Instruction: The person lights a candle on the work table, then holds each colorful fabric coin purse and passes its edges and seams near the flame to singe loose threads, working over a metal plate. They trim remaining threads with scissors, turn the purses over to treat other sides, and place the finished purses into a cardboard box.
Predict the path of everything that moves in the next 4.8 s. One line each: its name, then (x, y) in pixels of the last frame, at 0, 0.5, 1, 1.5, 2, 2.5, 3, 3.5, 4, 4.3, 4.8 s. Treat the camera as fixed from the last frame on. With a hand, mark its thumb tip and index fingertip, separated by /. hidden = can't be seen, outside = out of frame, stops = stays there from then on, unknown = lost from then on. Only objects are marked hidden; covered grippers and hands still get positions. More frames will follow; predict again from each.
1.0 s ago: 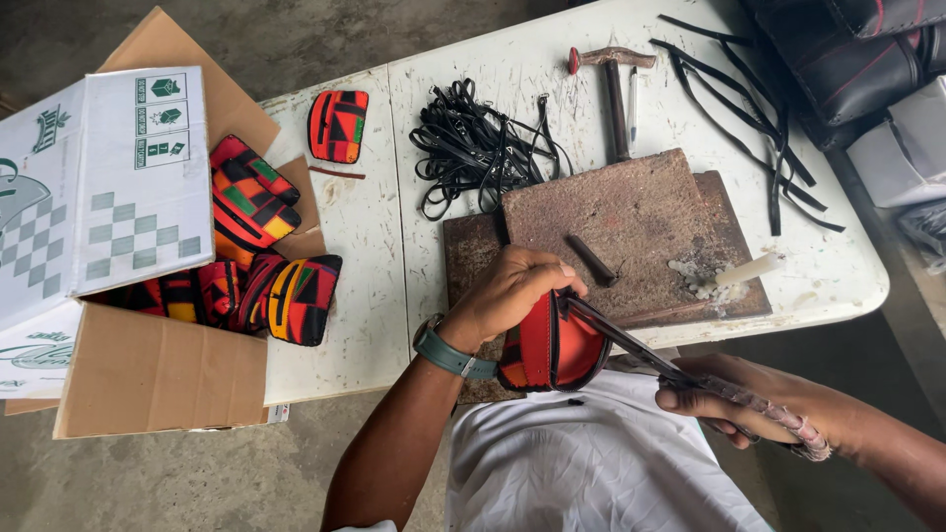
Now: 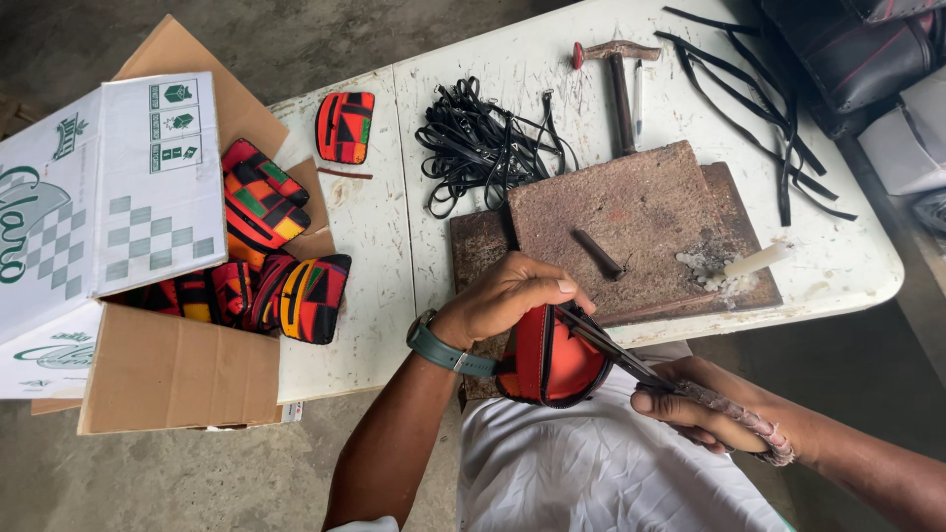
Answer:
colorful fabric coin purse: (551, 356) (528, 331) (554, 259) (555, 322) (537, 317) (550, 317) (548, 304) (553, 304) (554, 302) (553, 303) (562, 331)
scissors with wrapped handle: (673, 387) (690, 385) (661, 324) (572, 232) (581, 239) (619, 241) (688, 322) (690, 325) (688, 324) (687, 323) (637, 270)
left hand: (569, 290)/(585, 308) (548, 265)/(566, 280) (532, 253)/(526, 205) (572, 328)/(529, 213) (548, 269)/(564, 260) (582, 263)/(585, 257) (598, 233)/(585, 231) (611, 232)/(597, 231) (611, 230)/(597, 227) (610, 231)/(597, 228) (601, 235)/(586, 232)
right hand: (631, 397)/(656, 384) (672, 415)/(684, 398) (647, 356)/(638, 353) (562, 275)/(566, 251) (572, 288)/(568, 264) (587, 280)/(595, 264) (671, 337)/(680, 346) (659, 335)/(683, 339) (660, 335)/(683, 333) (662, 333)/(685, 335) (613, 300)/(622, 309)

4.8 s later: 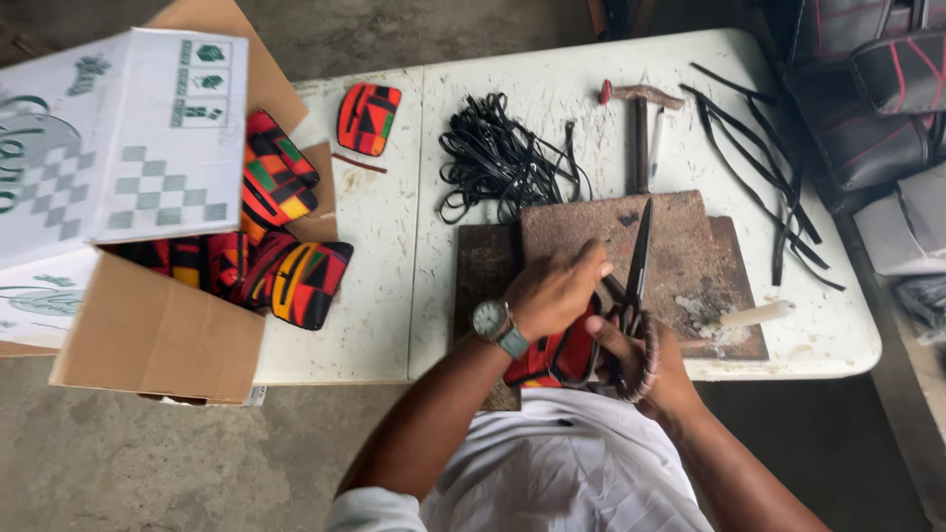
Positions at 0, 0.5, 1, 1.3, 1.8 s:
colorful fabric coin purse: (554, 355) (498, 306) (445, 281) (422, 229) (411, 236)
scissors with wrapped handle: (633, 307) (575, 270) (584, 305) (596, 307) (611, 299)
left hand: (606, 268)/(592, 262) (487, 318)/(470, 271) (460, 301)/(423, 269) (442, 248)/(402, 215) (349, 291)/(301, 246)
right hand: (606, 333)/(612, 343) (545, 297)/(560, 298) (552, 326)/(570, 333) (566, 333)/(580, 334) (579, 326)/(591, 326)

